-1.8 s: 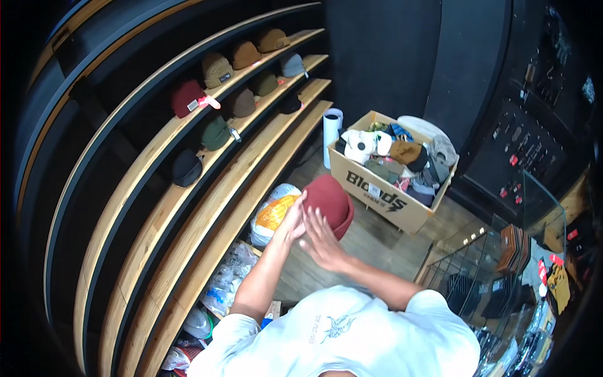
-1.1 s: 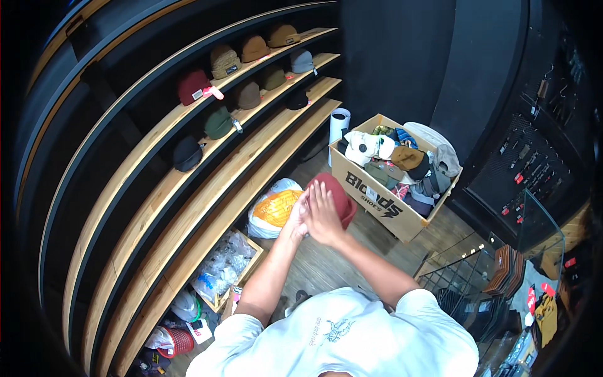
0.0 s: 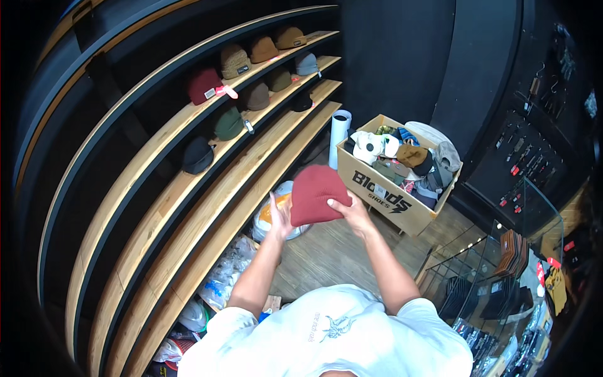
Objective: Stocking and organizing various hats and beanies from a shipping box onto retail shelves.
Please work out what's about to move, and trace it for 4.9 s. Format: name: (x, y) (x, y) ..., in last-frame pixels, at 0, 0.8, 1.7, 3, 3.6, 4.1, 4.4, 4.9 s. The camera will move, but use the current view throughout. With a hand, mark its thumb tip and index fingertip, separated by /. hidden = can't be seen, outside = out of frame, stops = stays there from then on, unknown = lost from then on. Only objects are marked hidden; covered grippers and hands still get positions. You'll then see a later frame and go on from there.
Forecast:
maroon ribbed beanie: (318, 194) (326, 215) (317, 215) (327, 216) (321, 205) (319, 208) (317, 217) (327, 198)
left hand: (273, 196)/(302, 192) (307, 206)/(325, 207) (302, 208)/(319, 207) (310, 204)/(327, 205) (309, 202)/(317, 199) (306, 204)/(316, 202) (308, 210)/(316, 207) (321, 231)/(329, 205)
right hand: (330, 202)/(333, 192) (327, 220)/(336, 208) (332, 211)/(338, 187) (357, 206)/(348, 213) (347, 190)/(361, 181) (349, 192)/(353, 180) (351, 214)/(355, 213) (337, 192)/(333, 188)

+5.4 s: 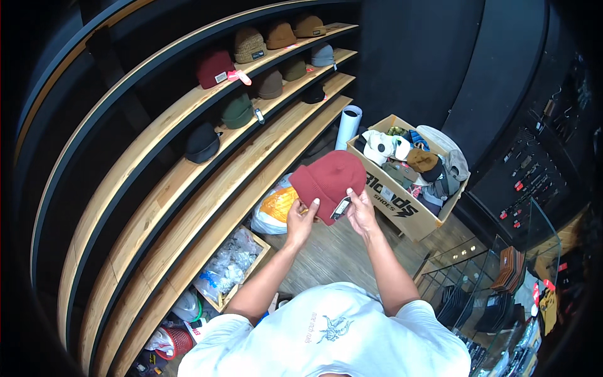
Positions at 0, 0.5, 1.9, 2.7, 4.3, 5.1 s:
maroon ribbed beanie: (329, 184) (321, 198) (362, 198) (300, 253) (221, 285) (220, 268)
left hand: (315, 201)/(314, 197) (318, 203)/(312, 187) (336, 199)/(348, 198) (294, 256)/(284, 246) (218, 294)/(218, 287) (228, 281)/(222, 267)
right hand: (349, 189)/(348, 176) (342, 193)/(351, 171) (375, 189)/(377, 178) (306, 243)/(304, 230) (244, 275)/(243, 269) (249, 281)/(245, 271)

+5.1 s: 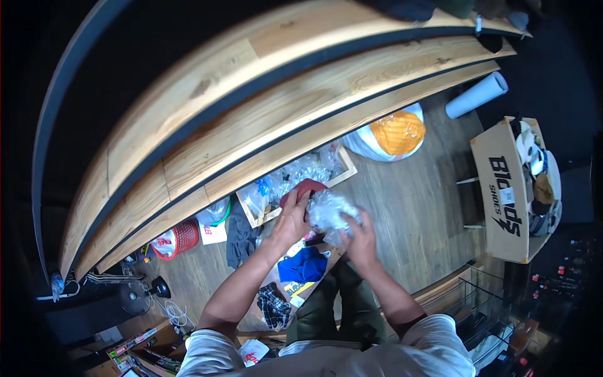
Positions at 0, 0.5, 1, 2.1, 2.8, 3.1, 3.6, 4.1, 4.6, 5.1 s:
maroon ribbed beanie: (302, 192) (356, 184) (487, 203) (508, 302) (558, 212) (566, 218) (567, 194) (557, 134) (567, 125) (564, 137)
left hand: (308, 217)/(308, 191) (365, 245)/(385, 223) (412, 286)/(435, 281) (510, 342)/(528, 265) (568, 213)/(545, 179) (567, 220)/(552, 188) (579, 200)/(562, 142) (560, 121)/(549, 104) (566, 148)/(561, 91) (564, 151)/(556, 110)
right hand: (344, 231)/(347, 216) (365, 222)/(367, 211) (492, 217)/(476, 179) (450, 326)/(499, 272) (530, 250)/(553, 223) (556, 238)/(568, 227) (548, 238)/(552, 222) (572, 180)/(560, 153) (572, 150)/(564, 125) (570, 157)/(565, 130)

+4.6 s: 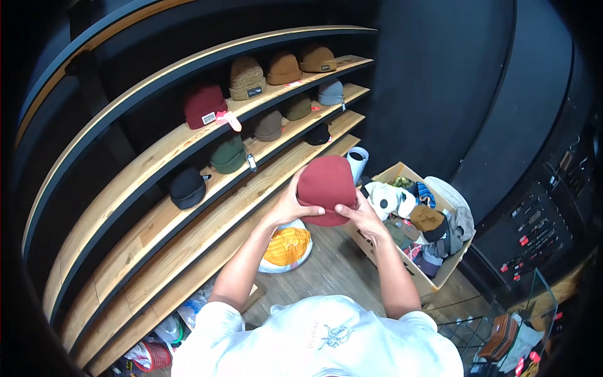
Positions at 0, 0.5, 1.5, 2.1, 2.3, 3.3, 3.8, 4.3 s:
maroon ribbed beanie: (327, 189) (342, 199) (259, 199) (159, 133) (161, 135) (153, 136) stops
left hand: (324, 213)/(311, 167) (331, 213)/(324, 182) (259, 216)/(253, 183) (165, 146)/(156, 122) (162, 151)/(151, 128) (158, 144)/(154, 131) (152, 149)/(148, 138) (150, 157)/(140, 141)
right hand: (337, 207)/(341, 184) (349, 209)/(348, 185) (271, 215)/(275, 182) (180, 141)/(189, 107) (184, 149)/(191, 114) (164, 141)/(172, 120) (169, 151)/(174, 121) (172, 150)/(177, 120)

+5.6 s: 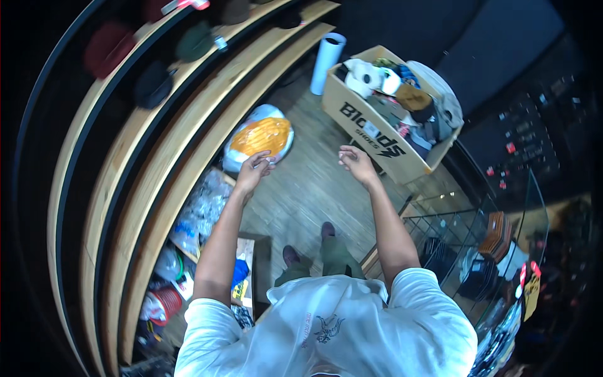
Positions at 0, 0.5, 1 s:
left hand: (270, 159)/(271, 152) (358, 121)/(357, 119) (367, 112)/(365, 118)
right hand: (343, 156)/(342, 148) (392, 131)/(392, 130) (381, 124)/(385, 118)

